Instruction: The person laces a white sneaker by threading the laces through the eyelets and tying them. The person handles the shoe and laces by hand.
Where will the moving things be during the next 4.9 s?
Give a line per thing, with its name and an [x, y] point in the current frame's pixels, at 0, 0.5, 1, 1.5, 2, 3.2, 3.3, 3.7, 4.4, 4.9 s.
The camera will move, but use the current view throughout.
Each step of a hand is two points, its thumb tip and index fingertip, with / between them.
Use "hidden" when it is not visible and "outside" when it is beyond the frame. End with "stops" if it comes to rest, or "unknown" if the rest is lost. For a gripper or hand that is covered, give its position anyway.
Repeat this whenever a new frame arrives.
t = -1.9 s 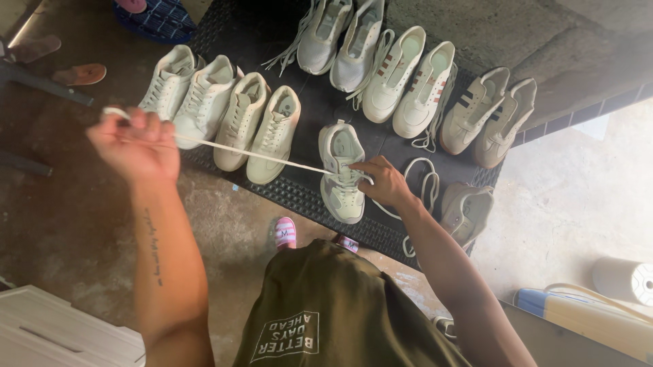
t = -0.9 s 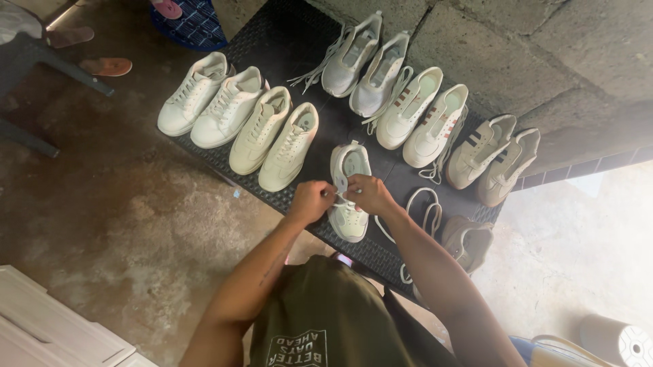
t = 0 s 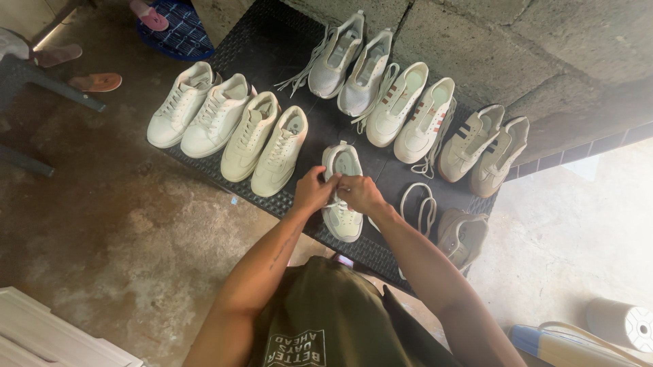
white sneaker with grey and pink trim: [343, 201] [346, 195] [341, 196] [342, 201] [339, 201] [338, 201] [338, 202] [337, 204] [331, 198] [327, 197]
white shoelace: [343, 203] [349, 192] [368, 181] [371, 190] [349, 198] [349, 198] [349, 199] [347, 201] [339, 198] [325, 181]
left hand: [336, 178]/[325, 172] [338, 182]/[329, 180] [332, 182]/[323, 181] [342, 181]/[346, 177] [343, 186]/[345, 181] [344, 188]/[346, 183] [344, 187]/[347, 182] [342, 186]/[341, 185] [324, 178]/[322, 176] [268, 151]/[266, 148]
right hand: [341, 192]/[338, 189] [385, 166]/[385, 159] [521, 139]/[520, 137] [438, 170]/[433, 161] [361, 190]/[363, 176] [359, 187]/[351, 170] [357, 186]/[350, 170] [357, 185]/[350, 180] [355, 190]/[350, 183] [353, 190]/[349, 183]

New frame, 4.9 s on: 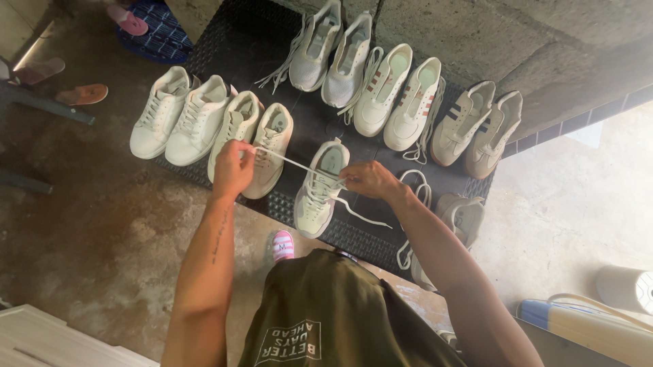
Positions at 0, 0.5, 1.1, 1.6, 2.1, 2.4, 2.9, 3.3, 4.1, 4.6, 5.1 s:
white shoelace: [317, 175] [334, 193] [336, 189] [334, 179] [373, 169] [352, 180] [354, 188] [315, 186] [319, 189] stops
left hand: [257, 150]/[254, 147] [329, 176]/[331, 167] [325, 168]/[324, 165] [316, 145]/[317, 143] [368, 180]/[358, 174] [346, 220]/[346, 217] [368, 208]/[364, 201] [307, 144]/[312, 154] [309, 177]/[307, 177] [313, 177]/[309, 176] [323, 172]/[312, 173]
right hand: [347, 183]/[342, 176] [343, 184]/[338, 169] [350, 174]/[344, 179] [352, 173]/[347, 178] [398, 158]/[390, 162] [386, 179]/[383, 178] [374, 172]/[361, 175] [357, 167]/[349, 160] [325, 176]/[325, 164] stops

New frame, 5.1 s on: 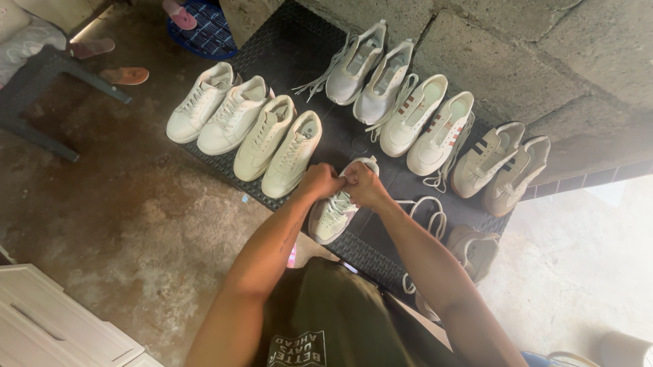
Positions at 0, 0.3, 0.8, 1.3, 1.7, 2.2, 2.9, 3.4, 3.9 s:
white shoelace: [340, 200] [344, 195] [368, 179] [366, 181] [348, 190] [343, 194] [352, 180] [349, 181] [353, 184]
left hand: [346, 182]/[335, 180] [349, 181]/[339, 175] [347, 178]/[341, 175] [340, 182]/[350, 178] [342, 180]/[341, 177] [346, 175]/[347, 167] [342, 166]/[344, 161] [338, 182]/[337, 181] [345, 193]/[344, 187]
right hand: [345, 189]/[347, 174] [362, 178]/[362, 169] [459, 165]/[464, 162] [382, 184]/[381, 173] [358, 187]/[354, 173] [346, 184]/[352, 173] [343, 189]/[338, 182] [351, 191]/[350, 181] [373, 168]/[370, 162]

